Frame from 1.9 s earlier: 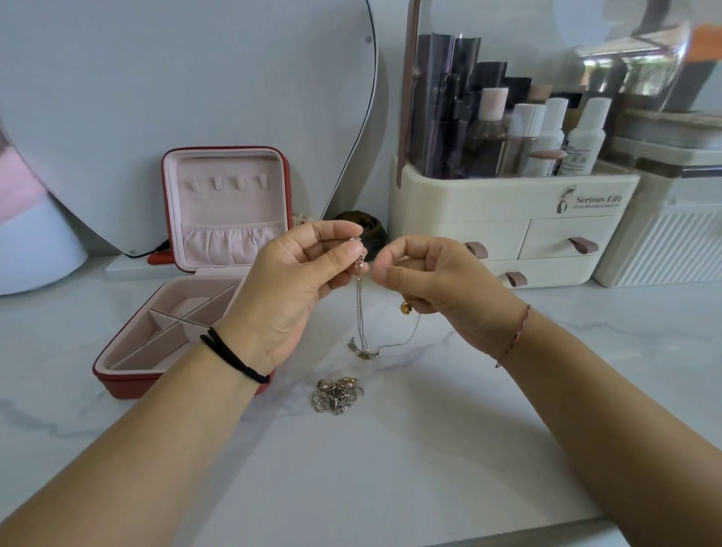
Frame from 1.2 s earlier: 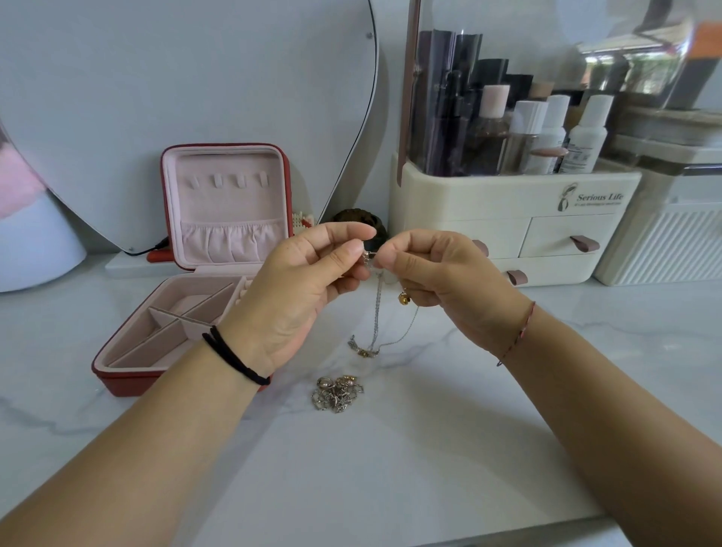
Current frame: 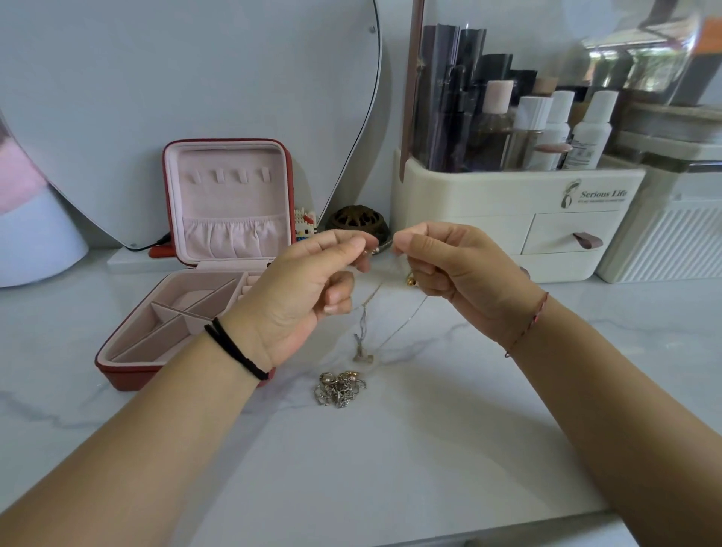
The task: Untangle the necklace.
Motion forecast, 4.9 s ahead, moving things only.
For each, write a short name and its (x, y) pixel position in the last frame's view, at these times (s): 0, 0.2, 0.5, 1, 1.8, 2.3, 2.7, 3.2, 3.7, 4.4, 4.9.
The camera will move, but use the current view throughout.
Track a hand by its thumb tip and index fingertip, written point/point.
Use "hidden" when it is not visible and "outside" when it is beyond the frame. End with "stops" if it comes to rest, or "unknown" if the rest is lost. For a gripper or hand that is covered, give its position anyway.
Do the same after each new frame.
gold necklace with round pendant: (412, 280) (424, 275) (442, 273) (494, 307) (431, 249) (414, 259) (423, 304) (398, 322) stops
silver necklace with small charm: (364, 327) (359, 321) (357, 325) (365, 286) (392, 322) (401, 328) (375, 318) (377, 320) (378, 318) (370, 325) (367, 321)
left hand: (363, 247)/(380, 248) (390, 279)/(391, 275) (337, 228)/(351, 235) (289, 206)/(311, 202) (378, 301)/(387, 300) (417, 306)/(425, 298) (382, 270)/(396, 272) (382, 272)/(391, 274) (383, 269)/(387, 269) (379, 258)/(385, 268) (378, 266)/(383, 281)
right hand: (397, 241)/(394, 255) (402, 232)/(401, 248) (413, 236)/(418, 248) (446, 296)/(452, 305) (453, 197)/(441, 214) (432, 201)/(422, 218) (404, 267)/(403, 282) (392, 276)/(389, 279) (385, 271)/(390, 271) (397, 262)/(399, 268) (394, 273)/(393, 285)

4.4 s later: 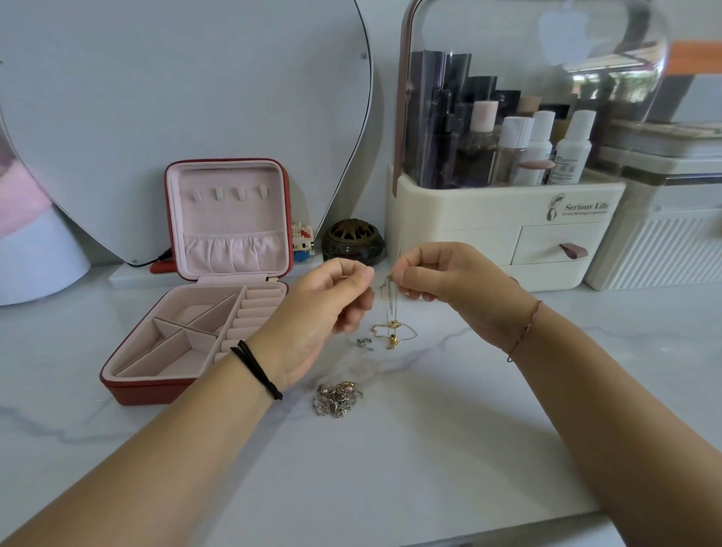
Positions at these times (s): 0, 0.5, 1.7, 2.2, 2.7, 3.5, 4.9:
silver necklace with small charm: (365, 336) (362, 333) (359, 340) (355, 338) (355, 338) (346, 342) (337, 302)
left hand: (372, 272)/(378, 281) (372, 279)/(377, 294) (387, 289)/(371, 309) (353, 255)/(366, 271) (386, 294)/(389, 291) (367, 273)/(378, 283) (334, 239)/(348, 250)
right hand: (390, 275)/(392, 282) (387, 286)/(386, 298) (394, 274)/(404, 273) (392, 298)/(388, 294) (408, 272)/(412, 262) (397, 252)/(404, 271) (396, 284)/(390, 295)

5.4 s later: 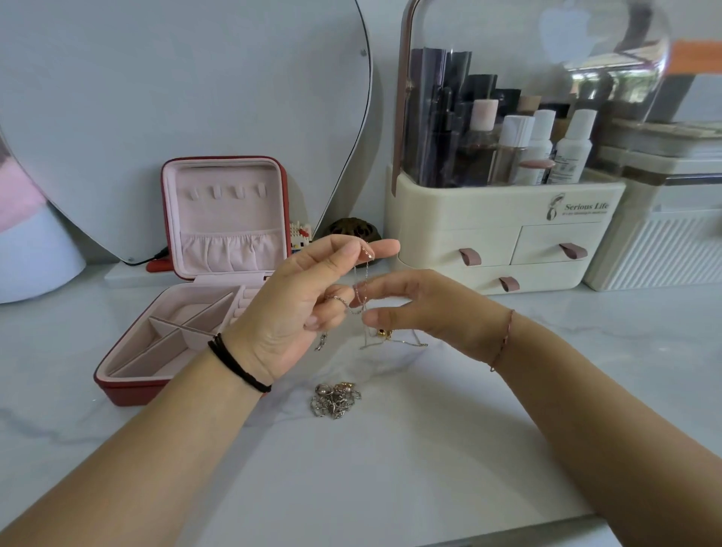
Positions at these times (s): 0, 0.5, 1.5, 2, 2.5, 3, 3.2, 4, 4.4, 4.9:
gold necklace with round pendant: (387, 336) (400, 341) stops
silver necklace with small charm: (355, 302) (325, 344) (372, 335) (368, 327) (346, 329) (352, 320) (337, 347) (343, 342) (360, 323) (365, 289)
left hand: (359, 245)/(370, 259) (369, 274)/(371, 255) (391, 285)/(401, 293) (368, 270)/(382, 279) (363, 260)/(365, 282) (364, 263)/(365, 283) (364, 264)/(367, 285) (357, 278)/(356, 289) (373, 279)/(379, 288) (362, 277)/(348, 287)
right hand: (358, 318)/(348, 307) (393, 257)/(384, 264) (393, 250)/(377, 259) (394, 247)/(379, 255) (370, 277)/(378, 282) (375, 275)/(376, 281) (377, 272)/(380, 279) (387, 267)/(400, 273) (380, 280)/(392, 283) (398, 265)/(412, 274)

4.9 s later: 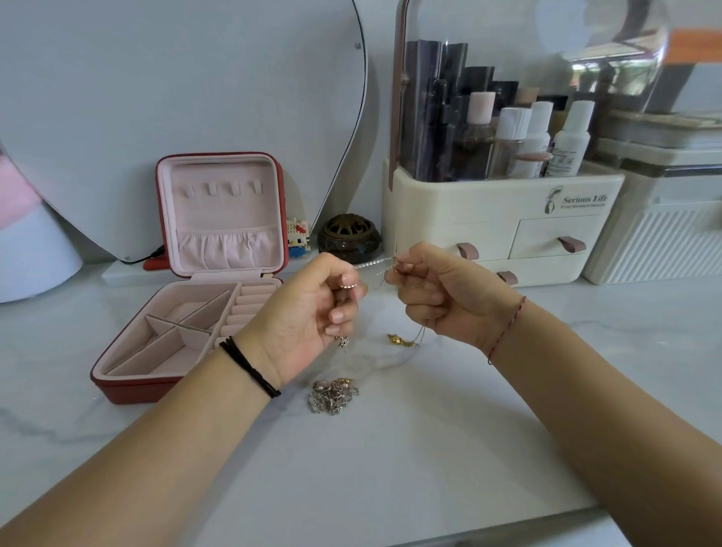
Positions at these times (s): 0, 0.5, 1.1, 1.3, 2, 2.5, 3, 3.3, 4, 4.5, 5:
gold necklace with round pendant: (403, 339) (404, 340) (413, 338) (418, 339) (415, 340) (416, 341) (419, 339) (419, 339) (409, 250) (439, 301) (449, 309)
silver necklace with small charm: (361, 284) (360, 261) (349, 247) (338, 255) (366, 318) (368, 318) (355, 318) (346, 316) stops
left hand: (358, 273)/(344, 283) (322, 234)/(342, 219) (311, 241)/(317, 207) (312, 249)/(328, 219) (357, 258)/(368, 259) (379, 282)/(385, 288) (344, 259)/(349, 270) (354, 267)/(359, 279) (413, 278)/(416, 275) (437, 280)/(454, 292) (413, 326)/(426, 318)
right hand: (395, 260)/(409, 269) (405, 262)/(422, 268) (397, 268)/(400, 287) (404, 261)/(398, 278) (380, 262)/(387, 280) (378, 258)/(404, 279) (398, 244)/(390, 264) (403, 252)/(390, 250) (430, 167)/(416, 157) (494, 248)/(483, 237) (515, 274)/(505, 263)

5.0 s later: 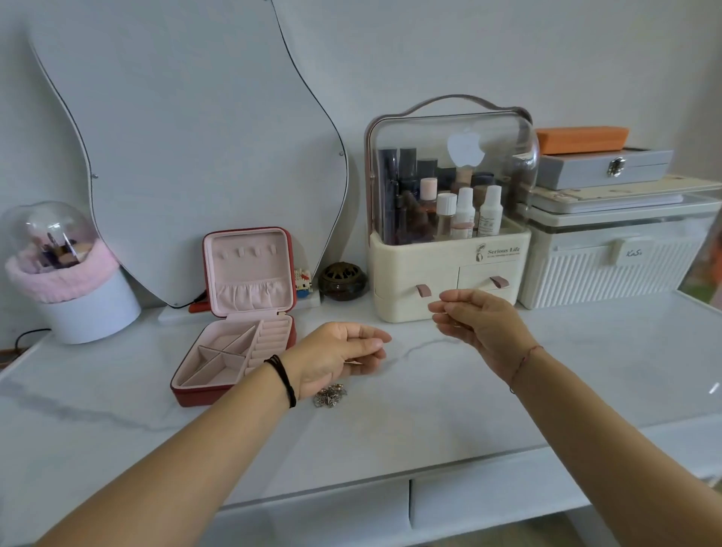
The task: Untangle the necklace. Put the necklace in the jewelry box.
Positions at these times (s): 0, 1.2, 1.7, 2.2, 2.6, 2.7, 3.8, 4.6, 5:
gold necklace with round pendant: (404, 333) (412, 362) (413, 351) (424, 350) (437, 361) (434, 371) (457, 354) (447, 358) (442, 353)
left hand: (380, 345)/(389, 339) (410, 335)/(423, 344) (411, 324)/(424, 327) (401, 322)/(413, 325) (410, 321)/(422, 321) (422, 321)/(433, 325) (389, 313)/(391, 312) (385, 312)/(376, 318) (388, 320)/(378, 321)
right hand: (447, 307)/(440, 300) (435, 334)/(433, 325) (415, 344)/(411, 351) (421, 328)/(422, 340) (425, 331)/(434, 331) (423, 334)/(431, 331) (488, 379)/(494, 377) (472, 420)/(480, 426) (471, 418)/(477, 417)

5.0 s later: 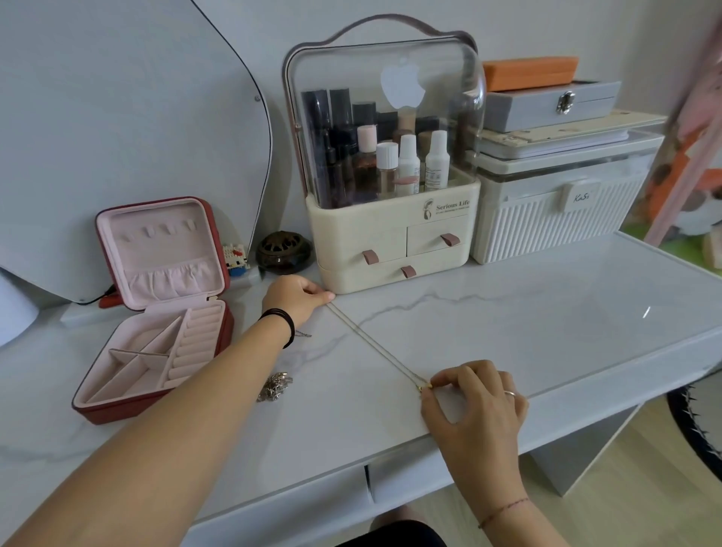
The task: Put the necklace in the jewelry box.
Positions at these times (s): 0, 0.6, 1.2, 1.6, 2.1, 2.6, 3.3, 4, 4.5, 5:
silver necklace with small charm: (302, 334) (302, 334) (293, 326) (284, 323) (300, 315) (314, 331) (323, 315) (304, 307) (335, 295) (351, 341)
left hand: (336, 292)/(326, 294) (282, 293)/(282, 305) (248, 280)/(255, 284) (245, 279)/(256, 281) (287, 292)/(290, 278) (299, 302)/(311, 308) (289, 236)/(294, 250) (286, 218)/(300, 224) (274, 248)/(278, 257) (300, 271)/(302, 277)
right hand: (425, 392)/(431, 390) (333, 333)/(333, 329) (269, 318)/(273, 316) (271, 313)/(273, 309) (291, 278)/(280, 282) (313, 300)/(306, 294) (342, 334)/(343, 324) (355, 311)/(338, 307) (400, 331)/(392, 328) (402, 394)/(394, 395)

